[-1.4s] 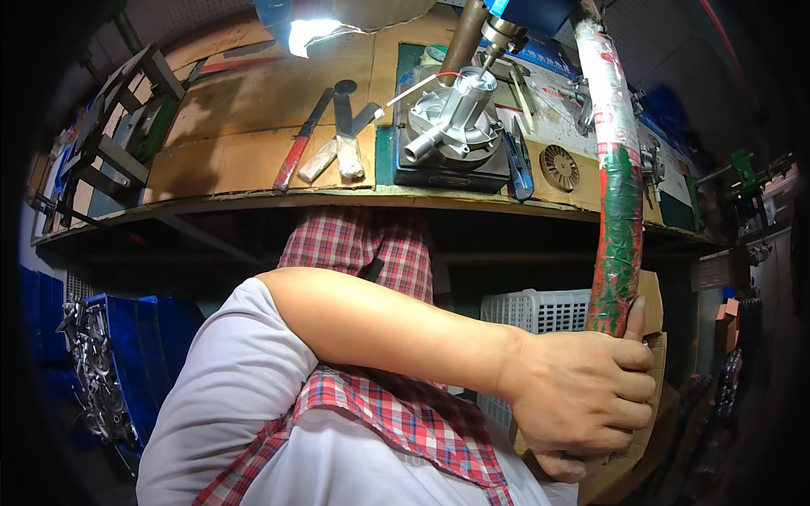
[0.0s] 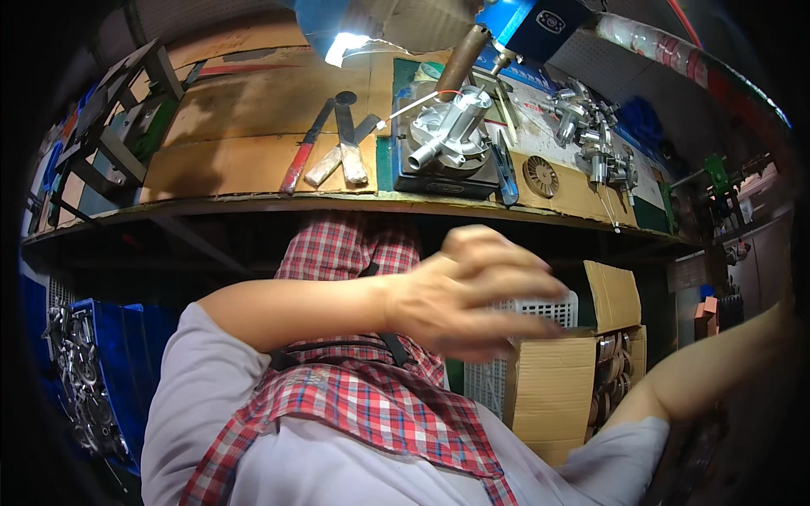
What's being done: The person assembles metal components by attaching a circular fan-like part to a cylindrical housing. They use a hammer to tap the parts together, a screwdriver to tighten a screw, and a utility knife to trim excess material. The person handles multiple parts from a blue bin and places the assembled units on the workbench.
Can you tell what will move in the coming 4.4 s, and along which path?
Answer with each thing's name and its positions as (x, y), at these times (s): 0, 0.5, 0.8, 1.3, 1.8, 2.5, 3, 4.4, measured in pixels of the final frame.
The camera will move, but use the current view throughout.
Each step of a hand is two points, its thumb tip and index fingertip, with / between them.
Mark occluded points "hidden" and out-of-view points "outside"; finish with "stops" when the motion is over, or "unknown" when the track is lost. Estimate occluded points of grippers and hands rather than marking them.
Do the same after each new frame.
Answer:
silver motor housing with spout and wire: (452, 129) (440, 124) (452, 124) (406, 231) (410, 262) (383, 278) (377, 273) (376, 261)
left hand: (509, 343)/(547, 327) (323, 210)/(317, 170) (334, 180)/(334, 153) (421, 236)/(433, 225) (426, 272)/(424, 259) (384, 285)/(409, 282) (370, 284)/(406, 279) (382, 268)/(408, 258)

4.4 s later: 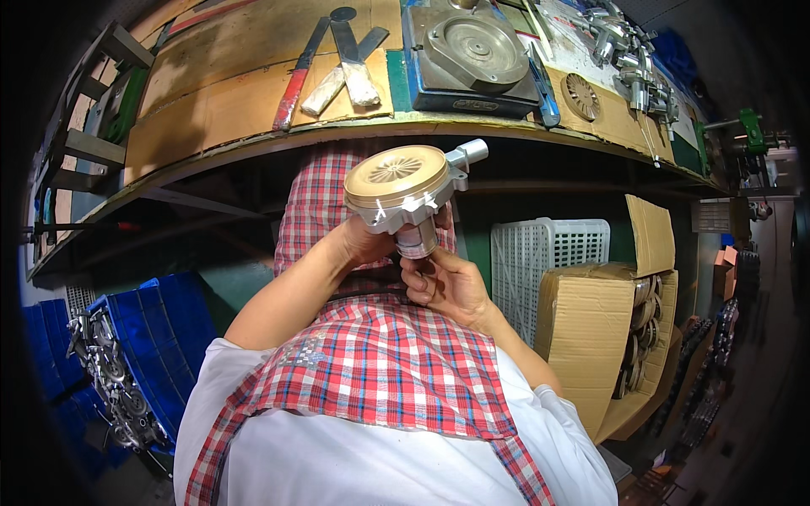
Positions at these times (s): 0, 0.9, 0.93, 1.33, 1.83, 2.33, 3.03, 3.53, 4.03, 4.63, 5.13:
silver motor housing with spout and wire: (405, 199) (414, 206) (414, 207) (447, 178) (521, 114) (516, 119) (526, 99) (511, 40) (477, 26) (485, 36) (474, 35)
left hand: (413, 207)/(443, 190) (404, 219)/(432, 206) (403, 219)/(427, 210) (427, 188)/(445, 201) (425, 166)/(433, 175) (421, 168)/(430, 178) (406, 142)/(422, 155) (465, 136)/(481, 139) (433, 99)/(455, 94) (431, 107)/(438, 90) (468, 128)/(471, 104)
right hand: (434, 241)/(412, 253) (440, 248)/(423, 238) (435, 247)/(416, 237) (453, 215)/(447, 202) (494, 116)/(553, 85) (490, 119)/(547, 90) (497, 97)/(543, 81) (501, 35)/(538, 32) (469, 14)/(515, 11) (493, 42)/(533, 18) unknown

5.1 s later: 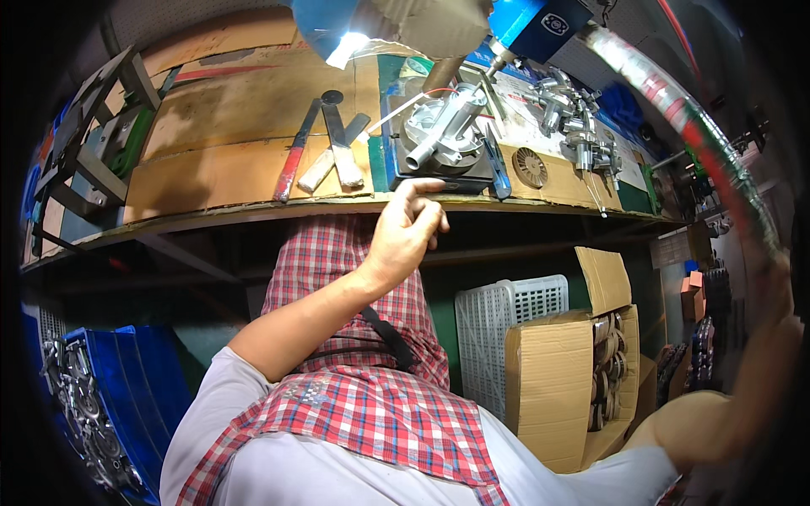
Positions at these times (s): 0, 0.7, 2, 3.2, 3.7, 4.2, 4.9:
tape-wrapped press lever: (702, 137) (584, 175) (686, 68) stops
silver motor housing with spout and wire: (445, 129) (445, 129) (445, 129) (412, 240) (412, 274) (404, 275) (441, 291)
left hand: (439, 206)/(442, 186) (690, 308)/(727, 266) (447, 223)/(471, 189) (426, 252)/(434, 232) (423, 292)/(441, 271) (413, 289)/(431, 274) (277, 358)/(277, 181)
right hand: (752, 287)/(759, 273) (567, 323)/(596, 280) (683, 98)/(695, 94) (436, 304)/(435, 290) (420, 321)/(412, 325) (419, 316)/(405, 326) (429, 306)/(436, 288)

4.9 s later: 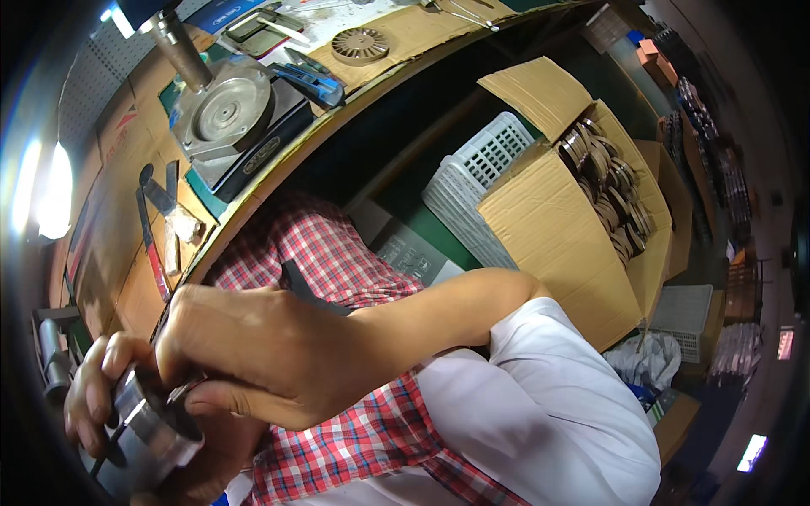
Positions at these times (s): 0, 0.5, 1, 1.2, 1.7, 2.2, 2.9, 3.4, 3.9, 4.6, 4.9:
silver motor housing with spout and wire: (137, 443) (141, 456) (138, 436) (139, 443) (139, 403) (177, 59) outside outside stops
tan circular fan impeller: (361, 46) (361, 46) (361, 46) (361, 46) (361, 46) (361, 46) (361, 46) (361, 46) (229, 97) (225, 107) (224, 107)
right hand: (197, 403)/(187, 382) (203, 278)/(245, 363) (164, 342)/(208, 379) (171, 381)/(182, 373) (232, 383)/(197, 282) (377, 72)/(357, 84) (430, 8)/outside (369, 17)/outside (233, 128)/(223, 87) (238, 120)/(230, 87) (244, 116)/(238, 86)

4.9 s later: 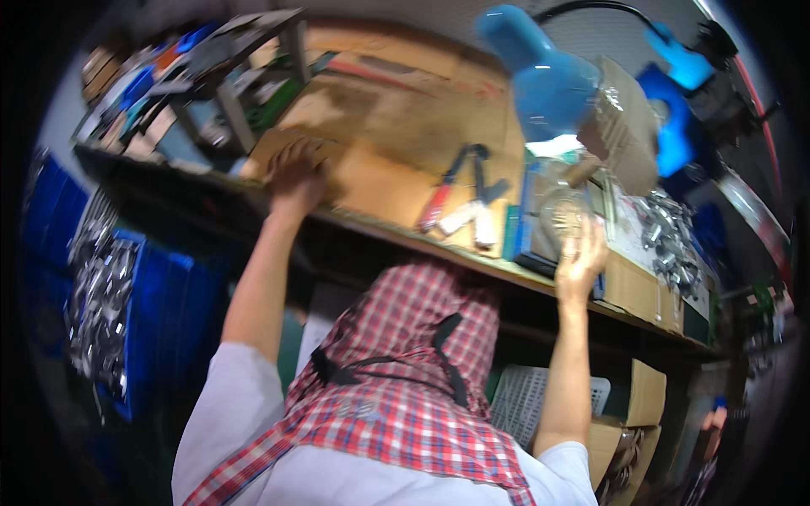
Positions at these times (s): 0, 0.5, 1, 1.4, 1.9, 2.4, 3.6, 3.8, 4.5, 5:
tape-wrapped press lever: (775, 226) (775, 226) (780, 253) (773, 234) (769, 249) (787, 312) hidden hidden hidden hidden
silver motor housing with spout and wire: hidden hidden hidden hidden hidden hidden hidden hidden (88, 241) (75, 260)
right hand: (570, 239)/(584, 220) (690, 212)/(696, 203) unknown

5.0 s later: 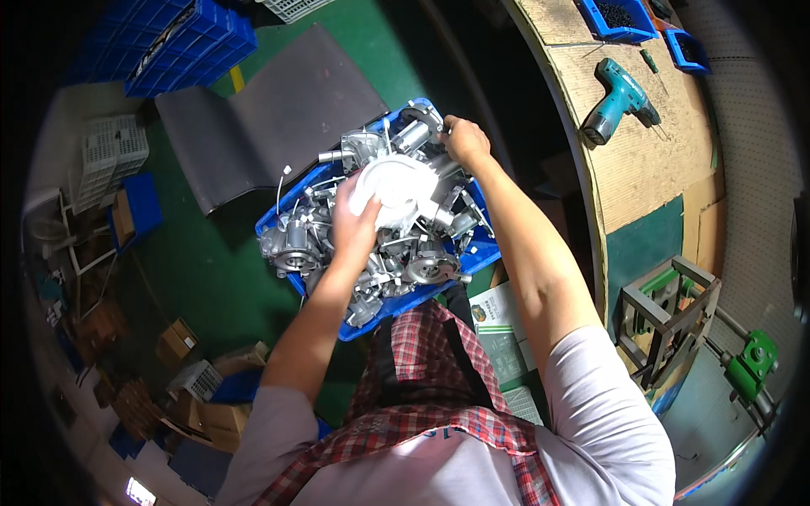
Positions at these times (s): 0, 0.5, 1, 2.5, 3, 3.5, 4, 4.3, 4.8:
silver motor housing with spout and wire: (396, 192) (318, 295) (406, 298) (641, 368) hidden hidden hidden hidden hidden
silver motor housing with spout and wire: (421, 130) (463, 141) (537, 347) (657, 369) hidden hidden hidden hidden hidden
silver motor housing with spout and wire: (294, 250) (294, 250) (294, 250) (294, 250) (294, 250) (294, 250) (320, 261) (325, 272) (357, 330)
silver motor housing with spout and wire: hidden hidden hidden hidden hidden (384, 272) (371, 273) (381, 270) (471, 330)
silver motor housing with spout and wire: (354, 341) (354, 341) (354, 341) (354, 341) (354, 341) (354, 341) (354, 341) (354, 341) (453, 408)
left hand: (378, 199)/(361, 177) (295, 300)/(285, 280) (378, 284)/(375, 252) (623, 376)/(624, 358) (362, 302)/(352, 292) (306, 277)/(298, 280) (319, 270)/(298, 257) (320, 284)/(306, 278) (340, 337)/(330, 332)
right hand: (438, 137)/(442, 130) (471, 169)/(483, 175) (539, 369)/(545, 368) (644, 375)/(656, 380) (533, 364)/(533, 354) (394, 294)/(400, 258) (364, 295)/(386, 273) (373, 303)/(388, 287) (472, 371)/(484, 358)

